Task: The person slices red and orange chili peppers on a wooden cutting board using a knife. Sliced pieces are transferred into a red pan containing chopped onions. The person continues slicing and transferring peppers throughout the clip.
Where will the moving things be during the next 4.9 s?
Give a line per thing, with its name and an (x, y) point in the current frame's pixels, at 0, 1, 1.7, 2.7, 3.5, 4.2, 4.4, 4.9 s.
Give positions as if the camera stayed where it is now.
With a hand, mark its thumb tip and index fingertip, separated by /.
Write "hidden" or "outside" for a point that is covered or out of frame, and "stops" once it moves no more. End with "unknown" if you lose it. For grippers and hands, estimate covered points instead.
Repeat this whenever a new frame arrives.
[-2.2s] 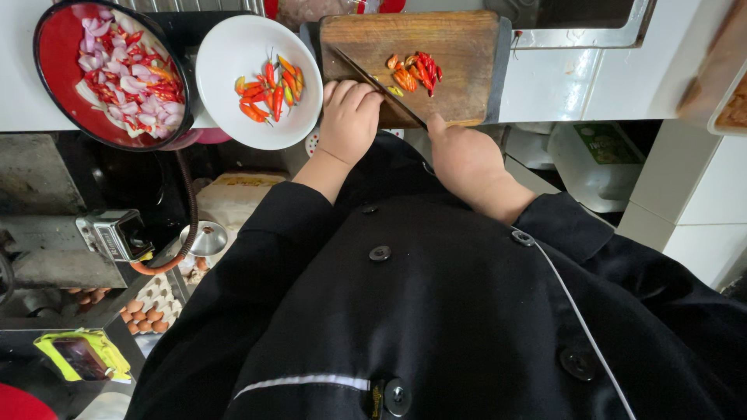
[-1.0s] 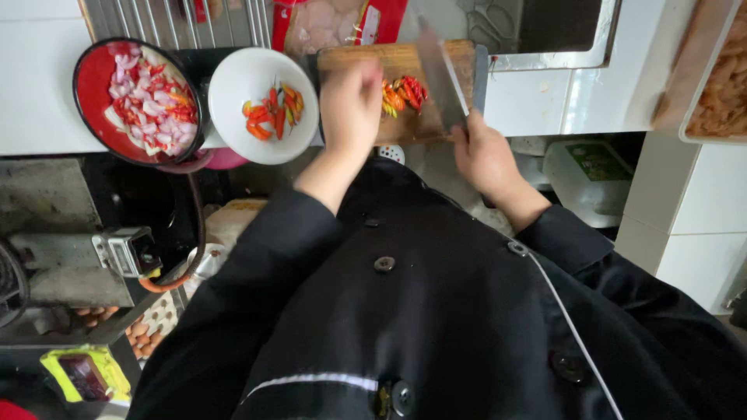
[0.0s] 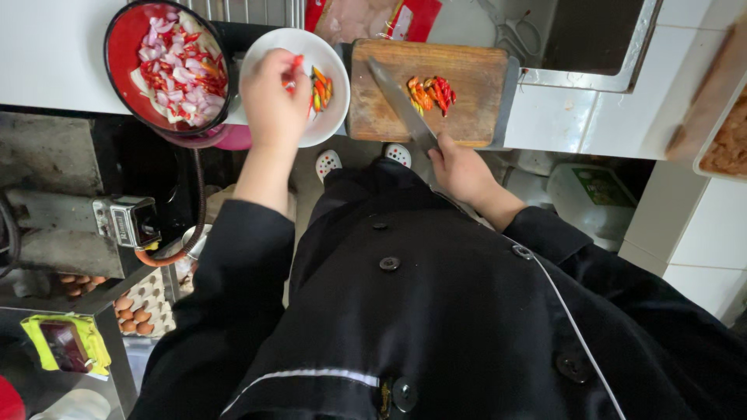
chef's knife: (407, 114) (404, 106) (402, 113) (401, 105) (404, 95) (392, 109) (388, 106) (398, 111)
few red-orange chili peppers: (292, 72) (397, 108) (399, 108) (400, 110) (398, 106) (397, 109) stops
left hand: (302, 69)/(295, 61) (396, 112)/(394, 109) (400, 117)/(396, 118) (397, 120)/(396, 119) (398, 121)/(397, 118) (395, 122)/(394, 119) (394, 122)/(394, 118) (396, 120)/(388, 117)
right hand: (430, 153)/(442, 148) (435, 162)/(440, 151) (435, 170)/(439, 156) (425, 165)/(431, 153) (428, 151)/(433, 141) (428, 160)/(429, 149) (424, 156)/(425, 140) (433, 156)/(435, 147)

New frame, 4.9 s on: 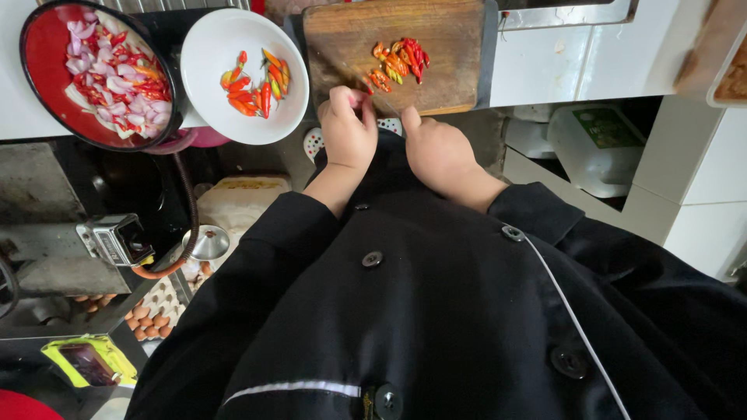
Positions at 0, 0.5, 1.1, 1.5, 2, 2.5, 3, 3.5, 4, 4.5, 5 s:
chef's knife: (368, 89) (359, 87) (409, 52) (446, 46) (423, 61) (375, 94) (393, 85) (374, 86) (375, 91) (375, 97) (360, 82)
few red-orange chili peppers: (363, 90) (357, 104) (362, 98) (368, 86) hidden hidden hidden hidden hidden hidden hidden
few red chili peppers: hidden hidden hidden hidden hidden (257, 90) (372, 87) (363, 84) (363, 82) (364, 82) (366, 91)
left hand: (367, 100)/(356, 99) (366, 101)/(355, 101) (363, 107)/(358, 91) (370, 91)/(361, 70) (268, 104)/(257, 99) (267, 94)/(255, 85) (373, 112)/(375, 102) (369, 100)/(363, 89) (365, 97)/(363, 88) (366, 100)/(365, 95) (369, 102)/(366, 96)
right hand: (414, 134)/(415, 123) (412, 143)/(409, 121) (432, 109)/(444, 104) (459, 106)/(471, 100) (443, 118)/(454, 111) (409, 138)/(416, 127) (420, 128)/(429, 120) (412, 141)/(417, 129) (416, 145)/(420, 132) (422, 150)/(420, 123) (405, 129)/(403, 112)

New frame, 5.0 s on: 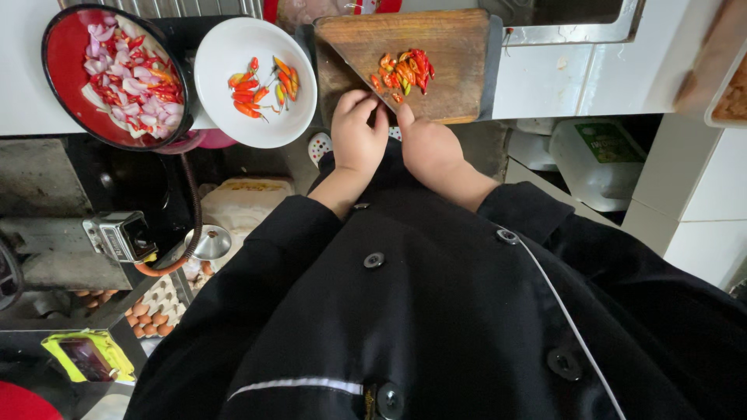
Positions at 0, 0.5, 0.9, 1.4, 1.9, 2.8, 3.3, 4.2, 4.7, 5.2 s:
chef's knife: (370, 87) (383, 92) (375, 93) (376, 81) (376, 97) (378, 82) (370, 93) (368, 103) (393, 76) (438, 61)
few red chili peppers: (376, 96) (379, 93) (373, 99) (378, 97) (376, 95) (377, 98) (375, 95) (362, 115) (369, 112) (371, 103)
left hand: (379, 107)/(376, 101) (378, 107)/(378, 101) (378, 109)/(376, 106) (379, 109)/(378, 104) (378, 111)/(375, 108) (378, 110)/(377, 106) (376, 112)/(375, 106) (370, 116)/(360, 109) (373, 116)/(368, 110) (372, 114)/(368, 99)
right hand: (412, 135)/(411, 118) (418, 142)/(421, 132) (413, 148)/(413, 127) (411, 137)/(416, 121) (414, 149)/(415, 134) (417, 132)/(420, 120) (410, 141)/(410, 127) (417, 149)/(416, 136) (418, 123)/(429, 114) (454, 119)/(463, 112)

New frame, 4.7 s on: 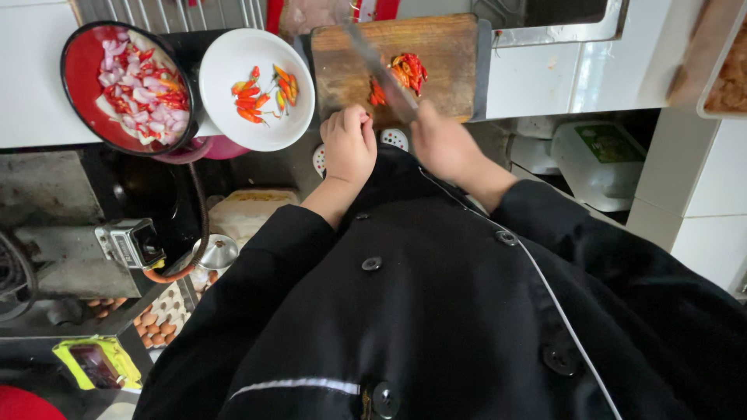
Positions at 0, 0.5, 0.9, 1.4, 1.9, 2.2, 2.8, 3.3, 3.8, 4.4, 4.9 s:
chef's knife: (388, 82) (431, 65) (405, 101) (380, 110) (379, 106) (384, 103) (383, 99) (380, 109) (378, 111) (379, 96) (367, 106)
few orange chili peppers: (285, 81) (285, 81) (285, 84) (286, 89) (292, 107) (284, 94) (371, 111) stops
left hand: (370, 121)/(364, 115) (368, 118)/(363, 104) (286, 30)/(279, 17) (294, 100)/(282, 94) (285, 109)/(282, 95) (288, 97)/(279, 92) (373, 124)/(370, 122) (373, 116)/(371, 119) (373, 118)/(370, 122) (374, 117)/(372, 116) (372, 118)/(369, 115)
right hand: (414, 126)/(424, 117) (448, 121)/(457, 113) (431, 145)/(441, 136) (415, 151)/(422, 141) (414, 147)/(420, 134) (418, 145)/(424, 133) (420, 146)/(426, 135) (420, 158)/(423, 142) (425, 161)/(422, 142) (419, 147)/(423, 136) (413, 155)/(412, 139)

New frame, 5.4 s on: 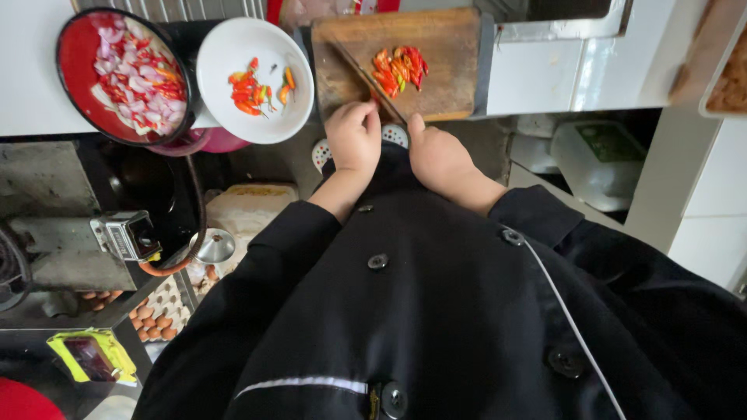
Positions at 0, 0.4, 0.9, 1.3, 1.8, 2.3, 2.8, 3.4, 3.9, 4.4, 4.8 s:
chef's knife: (376, 89) (366, 101) (370, 85) (365, 102) (373, 94) (466, 56) (447, 57) (431, 84) (436, 79) (455, 71) (435, 71)
pile of sliced chilies: (399, 69) (399, 69) (399, 69) (399, 69) (399, 69) (399, 69) (399, 69) (403, 74) (411, 71) (433, 59) (399, 65)
few orange chili peppers: (373, 98) (368, 102) (372, 102) (364, 111) (365, 109) hidden hidden hidden hidden hidden hidden
left hand: (372, 110)/(371, 108) (371, 112)/(370, 112) (372, 109)/(369, 108) (369, 111)/(362, 114) (371, 115)/(365, 109) (348, 23)/outside (367, 109)/(355, 74) (383, 88)/(383, 51) (367, 88)/(365, 57) (364, 100)/(356, 70) (299, 128)/(283, 102)
right hand: (417, 139)/(419, 131) (414, 155)/(413, 136) (413, 133)/(415, 123) (415, 151)/(415, 138) (403, 134)/(409, 123) (474, 110)/(480, 108) (477, 97)/(477, 60) (465, 104)/(453, 68) (475, 100)/(466, 69) (495, 101)/(488, 65) (491, 102)/(475, 60)

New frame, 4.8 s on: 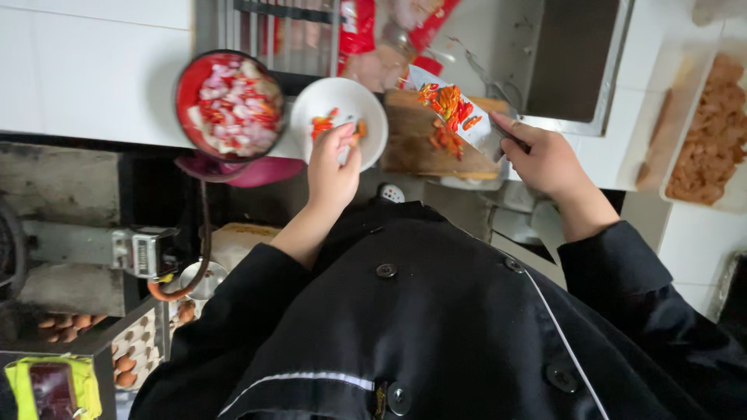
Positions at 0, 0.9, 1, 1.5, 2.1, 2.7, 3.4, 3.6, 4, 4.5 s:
chef's knife: (467, 120) (271, 110) (278, 115) (490, 154) (451, 133) (439, 135) stops
pile of sliced chilies: (449, 106) (247, 126) (237, 94) stops
small heap of sliced chilies: (446, 140) (446, 140) (446, 140) (446, 140) (431, 131) stops
left hand: (356, 147)/(350, 125) (245, 136)/(222, 109) (250, 137)/(230, 110) (360, 163)/(347, 128) (418, 134)/(422, 106) (414, 130)/(427, 106) (419, 141)/(425, 128) (416, 139)/(424, 124) (408, 154)/(409, 131) (414, 145)/(418, 124)
right hand: (507, 145)/(496, 116) (321, 135)/(294, 103) (324, 138)/(307, 111) (497, 188)/(510, 158) (467, 169)/(474, 142) (450, 168)/(458, 142) stops

